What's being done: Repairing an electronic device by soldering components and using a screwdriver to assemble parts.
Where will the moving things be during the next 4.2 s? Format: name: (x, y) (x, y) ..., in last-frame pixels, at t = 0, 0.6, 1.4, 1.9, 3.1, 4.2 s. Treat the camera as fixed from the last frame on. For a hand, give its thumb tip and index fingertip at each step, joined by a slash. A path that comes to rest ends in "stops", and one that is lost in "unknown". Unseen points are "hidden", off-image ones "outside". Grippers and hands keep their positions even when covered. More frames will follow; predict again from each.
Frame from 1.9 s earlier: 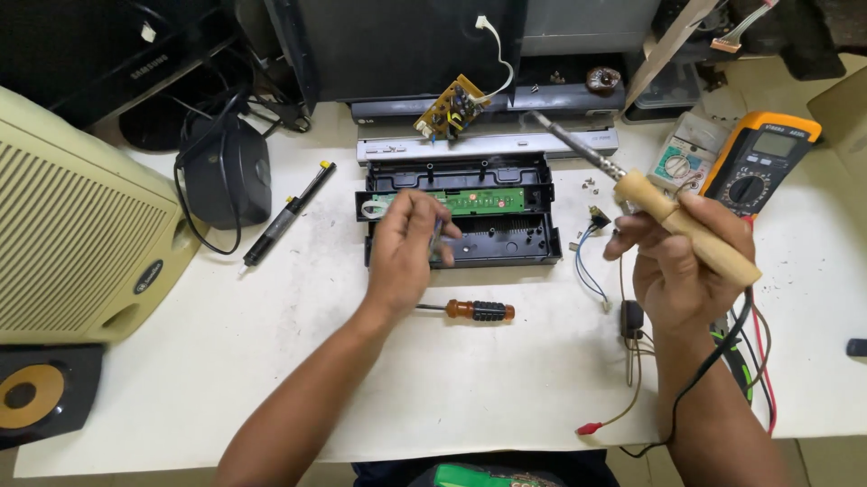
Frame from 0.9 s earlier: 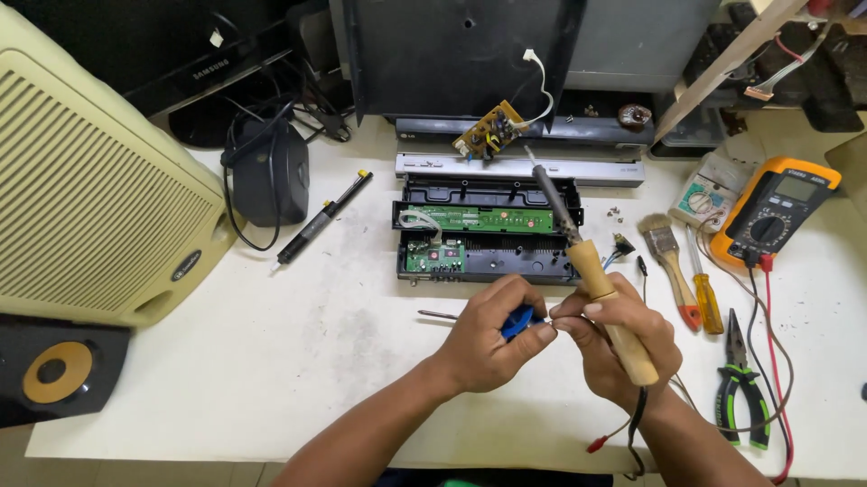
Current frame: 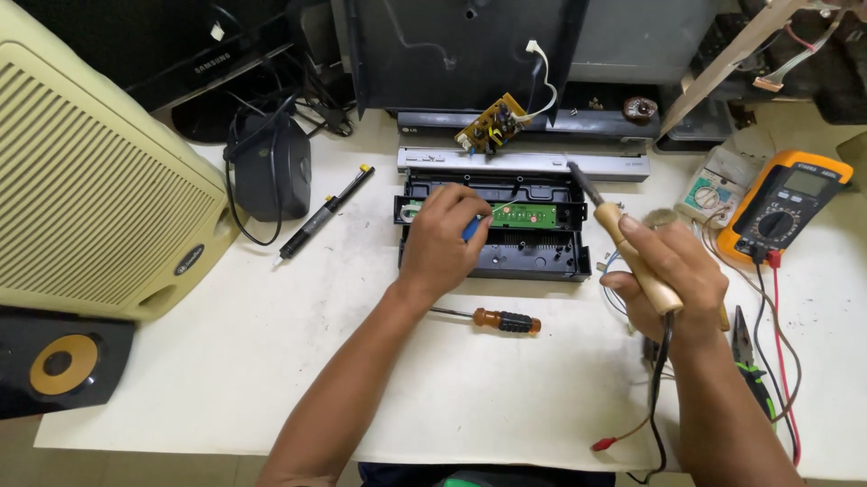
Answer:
wooden-handled soldering iron: (615, 223) (592, 250) (579, 251) stops
blue solder wire spool: (471, 229) (490, 242) (491, 236) stops
right hand: (607, 280)/(627, 225) (623, 263)/(631, 251) (599, 267)/(612, 256) stops

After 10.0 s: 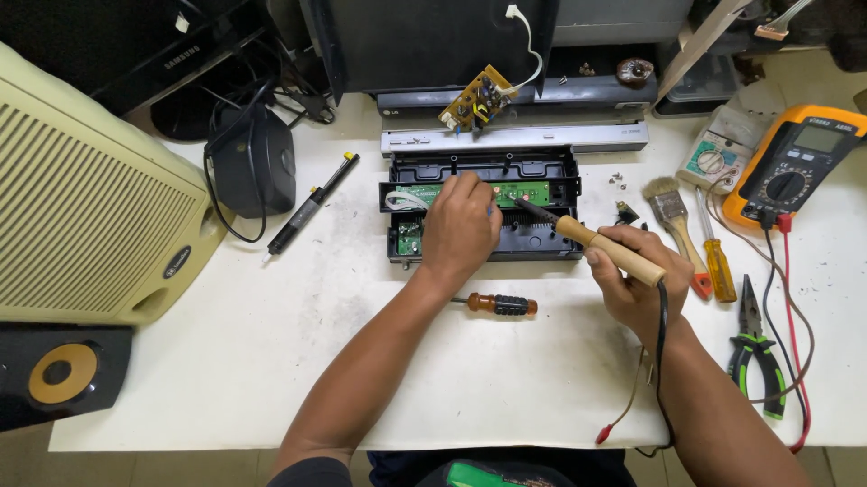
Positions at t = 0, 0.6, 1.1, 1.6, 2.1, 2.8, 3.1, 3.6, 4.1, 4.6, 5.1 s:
wooden-handled soldering iron: (572, 229) (571, 229) (571, 229) (571, 229) (582, 224) (580, 229) (575, 232) (560, 242) stops
right hand: (590, 244)/(606, 234) (590, 244)/(607, 232) (590, 245)/(605, 233) (589, 244)/(605, 231) (605, 242)/(620, 230) (600, 243)/(616, 233) (590, 249)/(606, 236) (563, 263)/(580, 251) stops

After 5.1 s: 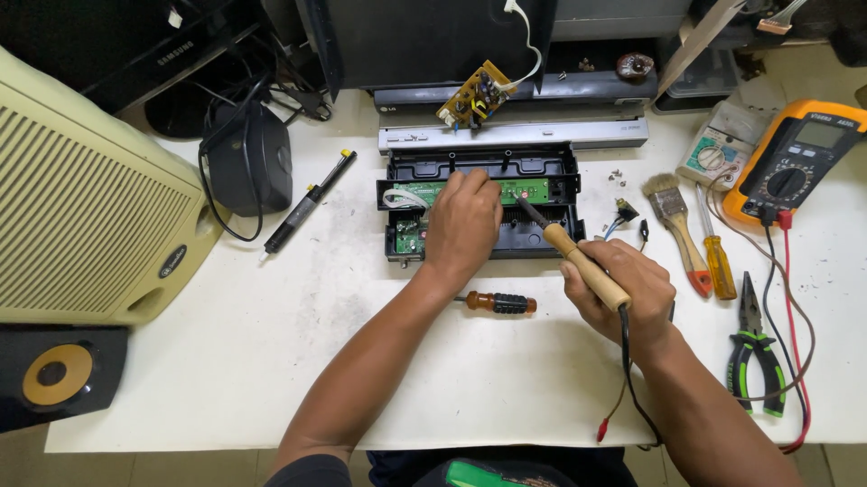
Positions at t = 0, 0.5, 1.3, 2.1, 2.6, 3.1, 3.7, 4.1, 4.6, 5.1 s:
wooden-handled soldering iron: (558, 238) (559, 237) (558, 238) (570, 237) (576, 233) (565, 234) stops
right hand: (564, 260)/(579, 247) (566, 259)/(578, 246) (563, 261)/(578, 248) (578, 258)/(593, 246) (582, 250)/(602, 239) (575, 253)/(591, 241) (571, 255)/(587, 243) stops

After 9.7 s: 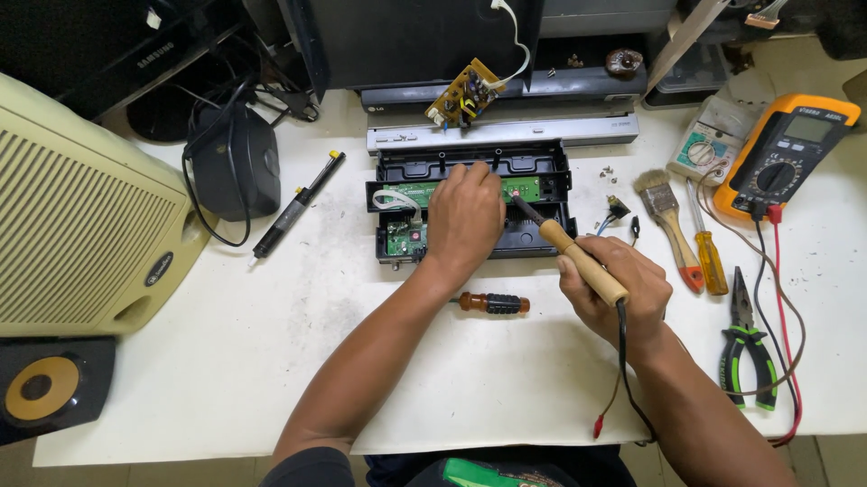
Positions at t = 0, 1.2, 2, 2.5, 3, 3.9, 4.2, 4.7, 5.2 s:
wooden-handled soldering iron: (554, 234) (555, 234) (554, 234) (615, 224) (831, 364) (833, 340) (834, 359) stops
blue solder wire spool: hidden hidden hidden (476, 188) (269, 317) (300, 327) (293, 329) (282, 332) (282, 332)
left hand: (490, 194)/(491, 192) (489, 176)/(488, 178) (489, 178)/(489, 179) (486, 170)/(485, 171) (287, 291)/(287, 294) (333, 307)/(297, 281) (353, 224)/(357, 163) (368, 212)/(372, 179) (363, 216)/(373, 179)
right hand: (561, 255)/(578, 242) (564, 254)/(580, 243) (563, 254)/(579, 244) (635, 263)/(660, 238) outside/(827, 412) (829, 371)/(842, 380) (709, 284)/(732, 261) (559, 185)/(558, 164) (562, 185)/(565, 167)

